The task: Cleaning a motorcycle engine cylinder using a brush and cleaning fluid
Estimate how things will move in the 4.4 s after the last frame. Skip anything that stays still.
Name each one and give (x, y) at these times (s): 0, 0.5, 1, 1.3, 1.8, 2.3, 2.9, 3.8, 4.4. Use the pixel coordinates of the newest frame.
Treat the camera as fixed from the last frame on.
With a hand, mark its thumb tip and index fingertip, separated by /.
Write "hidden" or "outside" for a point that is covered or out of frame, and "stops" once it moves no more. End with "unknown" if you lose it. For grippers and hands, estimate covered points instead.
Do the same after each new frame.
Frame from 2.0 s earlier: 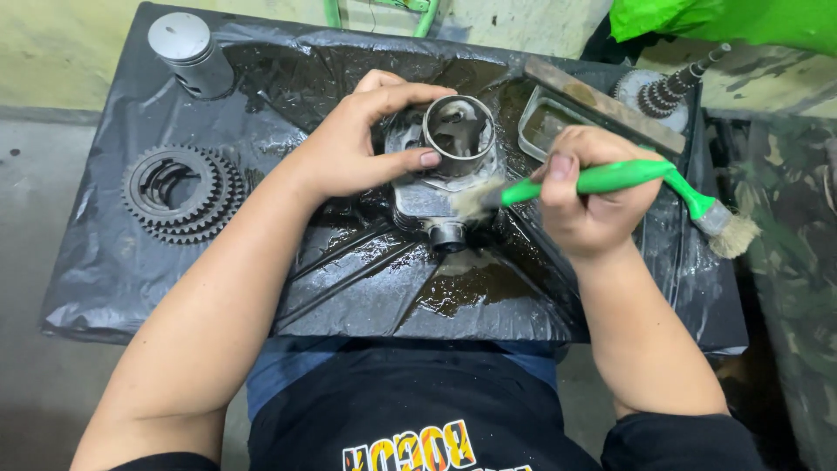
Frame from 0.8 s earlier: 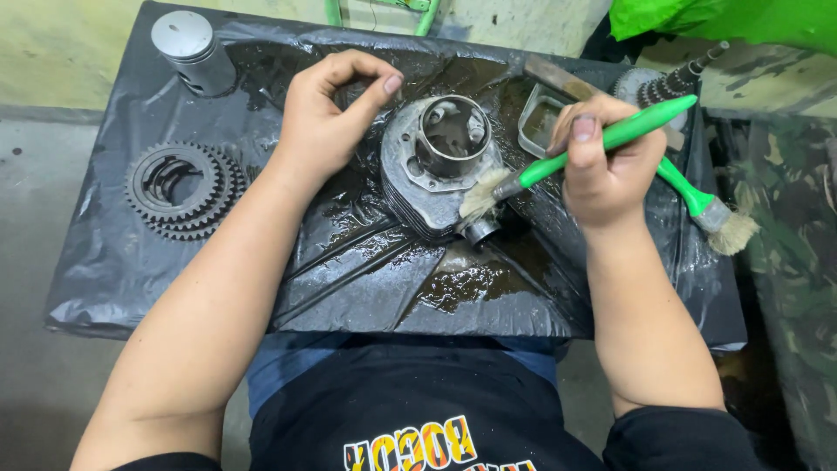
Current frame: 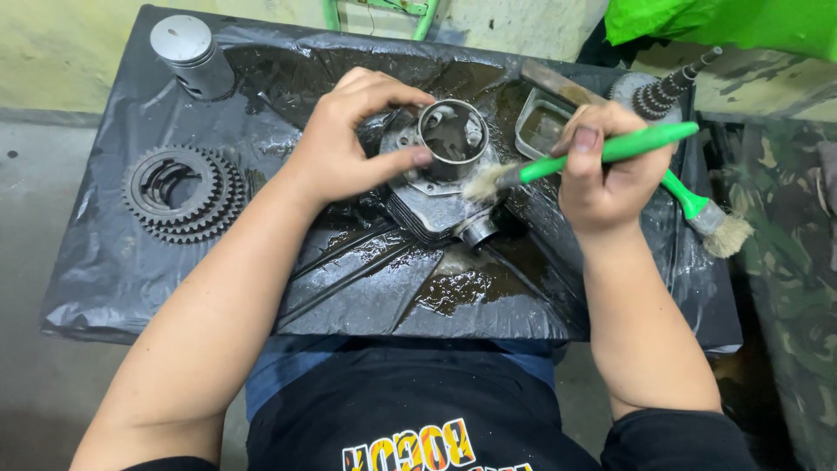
green-handled paintbrush: (573, 161) (577, 144) (579, 147) (552, 171) (558, 163) (561, 168) (571, 156) (579, 143) (590, 133)
left hand: (429, 156)/(427, 105) (426, 151)/(427, 109) (413, 121)/(424, 113) (426, 152)/(428, 118) (430, 159)/(424, 127) (440, 175)/(409, 141) (438, 166)/(412, 141) (376, 91)/(345, 27) (370, 81)/(379, 66)
right hand: (579, 128)/(566, 150) (592, 105)/(577, 136) (589, 114)/(575, 140) (558, 141)/(550, 164) (562, 128)/(551, 157) (561, 139)/(556, 164) (572, 123)/(562, 150) (589, 108)/(577, 133) (598, 99)/(586, 133)

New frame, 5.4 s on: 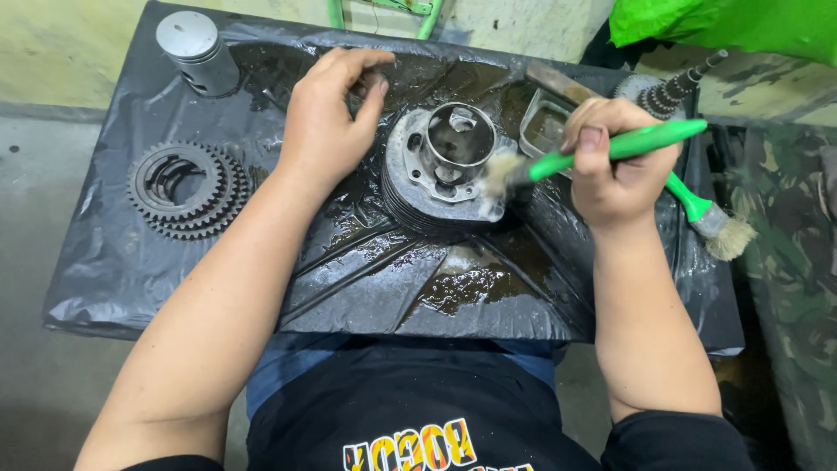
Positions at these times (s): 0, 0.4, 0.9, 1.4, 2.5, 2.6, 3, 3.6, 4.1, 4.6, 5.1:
green-handled paintbrush: (586, 153) (589, 145) (584, 152) (585, 156) (588, 134) (590, 131) (587, 139) (581, 153) (575, 155) (575, 151) (585, 141)
left hand: (378, 86)/(391, 64) (389, 91)/(396, 84) (388, 92)/(398, 77) (396, 100)/(405, 85) stops
right hand: (582, 126)/(578, 147) (592, 112)/(583, 141) (581, 120)/(579, 147) (577, 124)/(571, 150) (591, 100)/(581, 131) (594, 100)/(590, 133) (585, 108)/(578, 132) (580, 121)/(580, 147) (577, 123)/(574, 151) (578, 123)/(577, 148) (587, 111)/(578, 134)

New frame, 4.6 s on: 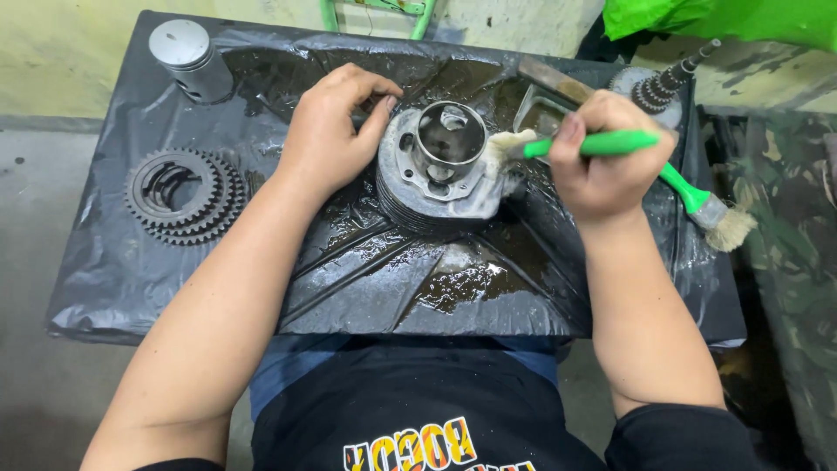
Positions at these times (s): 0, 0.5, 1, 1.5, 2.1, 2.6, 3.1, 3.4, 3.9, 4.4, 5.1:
green-handled paintbrush: (568, 147) (578, 137) (578, 138) (580, 128) (586, 126) (577, 128) (549, 143) (553, 166) (564, 130) (528, 190) (542, 181)
right hand: (570, 119)/(570, 144) (578, 107)/(571, 130) (583, 107)/(571, 137) (587, 98)/(579, 126) (591, 91)/(576, 123) (590, 90)/(566, 124) (574, 98)/(546, 136) (556, 129)/(548, 153) (590, 94)/(566, 120) (535, 172)/(518, 184) (540, 144)/(523, 159)

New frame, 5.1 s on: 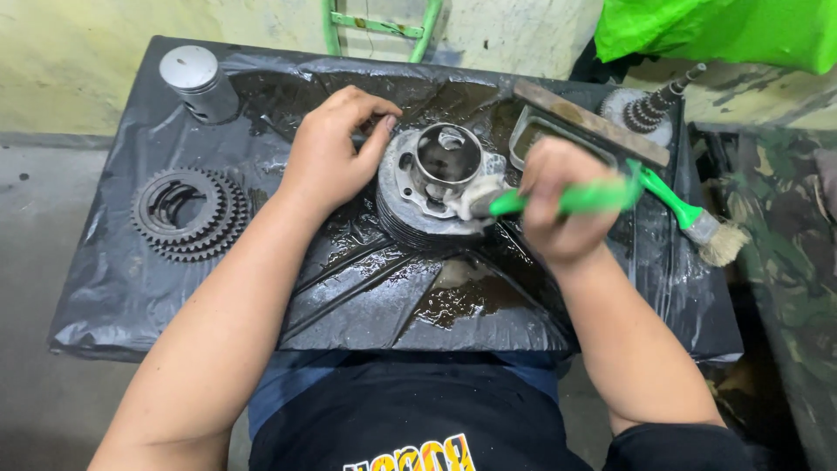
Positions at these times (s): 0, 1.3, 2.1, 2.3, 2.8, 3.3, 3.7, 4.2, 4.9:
green-handled paintbrush: (539, 200) (572, 143) (581, 132) (594, 134) (590, 139) (580, 165) (567, 165) (596, 149) (571, 145)
right hand: (536, 165)/(520, 179) (576, 107)/(535, 138) (544, 131)/(547, 129) (572, 117)/(571, 126) (573, 109)/(565, 137) (557, 137)/(567, 176) (547, 135)/(559, 169) (574, 115)/(568, 151) (551, 122)/(559, 156)

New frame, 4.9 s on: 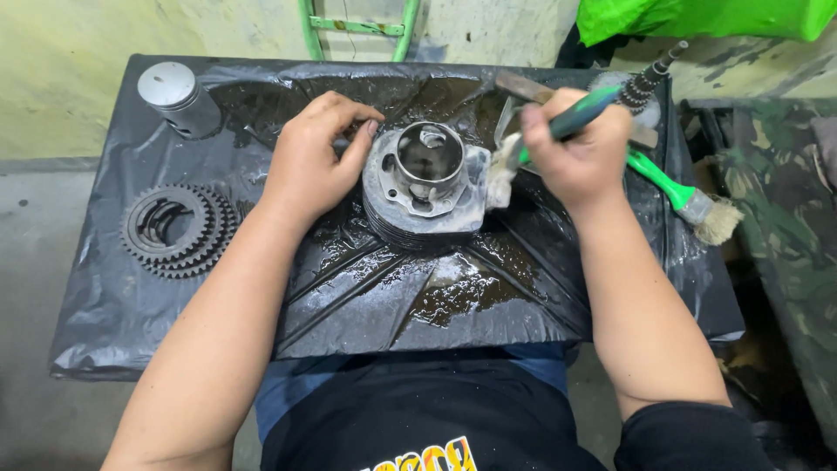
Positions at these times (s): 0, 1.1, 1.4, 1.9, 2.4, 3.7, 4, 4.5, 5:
green-handled paintbrush: (552, 133) (530, 175) (555, 149) (555, 137) (541, 165) (552, 133) (565, 125) (505, 163) (561, 133)
right hand: (529, 111)/(541, 145) (500, 158)/(516, 191) (535, 117)/(530, 161) (544, 103)/(549, 148) (515, 140)/(539, 170) (535, 93)/(525, 141) (558, 90)/(548, 138) (486, 150)/(486, 154) (554, 104)/(531, 123)

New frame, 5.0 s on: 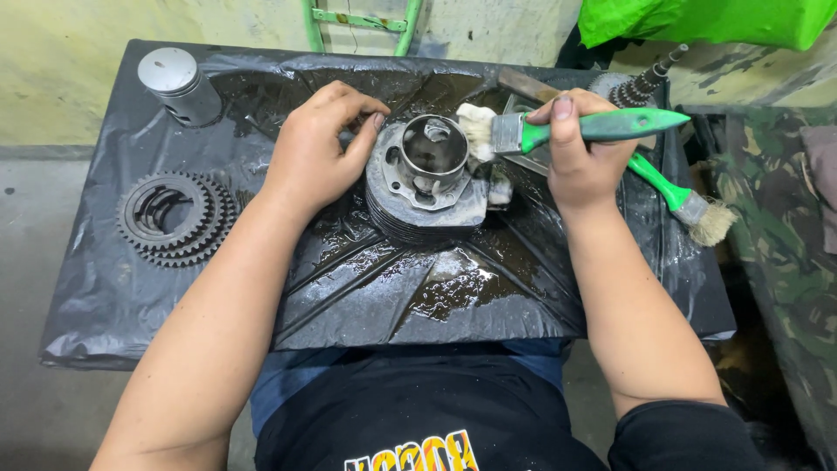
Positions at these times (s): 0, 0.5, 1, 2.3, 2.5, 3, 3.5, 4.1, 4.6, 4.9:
green-handled paintbrush: (565, 130) (555, 127) (564, 128) (605, 116) (588, 152) (573, 155) (569, 178) (569, 157) (572, 175) (584, 157)
left hand: (376, 120)/(386, 115) (376, 121)/(387, 114) (376, 121)/(386, 114) (376, 119)/(384, 97) (375, 118)/(385, 97) (374, 117)/(386, 103) (374, 114)/(386, 97) (376, 113)/(385, 104) stops
right hand: (559, 100)/(535, 119) (542, 96)/(520, 126) (543, 98)/(524, 128) (595, 116)/(568, 101) (582, 143)/(558, 143) (563, 144)/(544, 152) (561, 159)/(543, 177) (562, 142)/(543, 153) (563, 158)/(547, 172) (573, 146)/(556, 155)

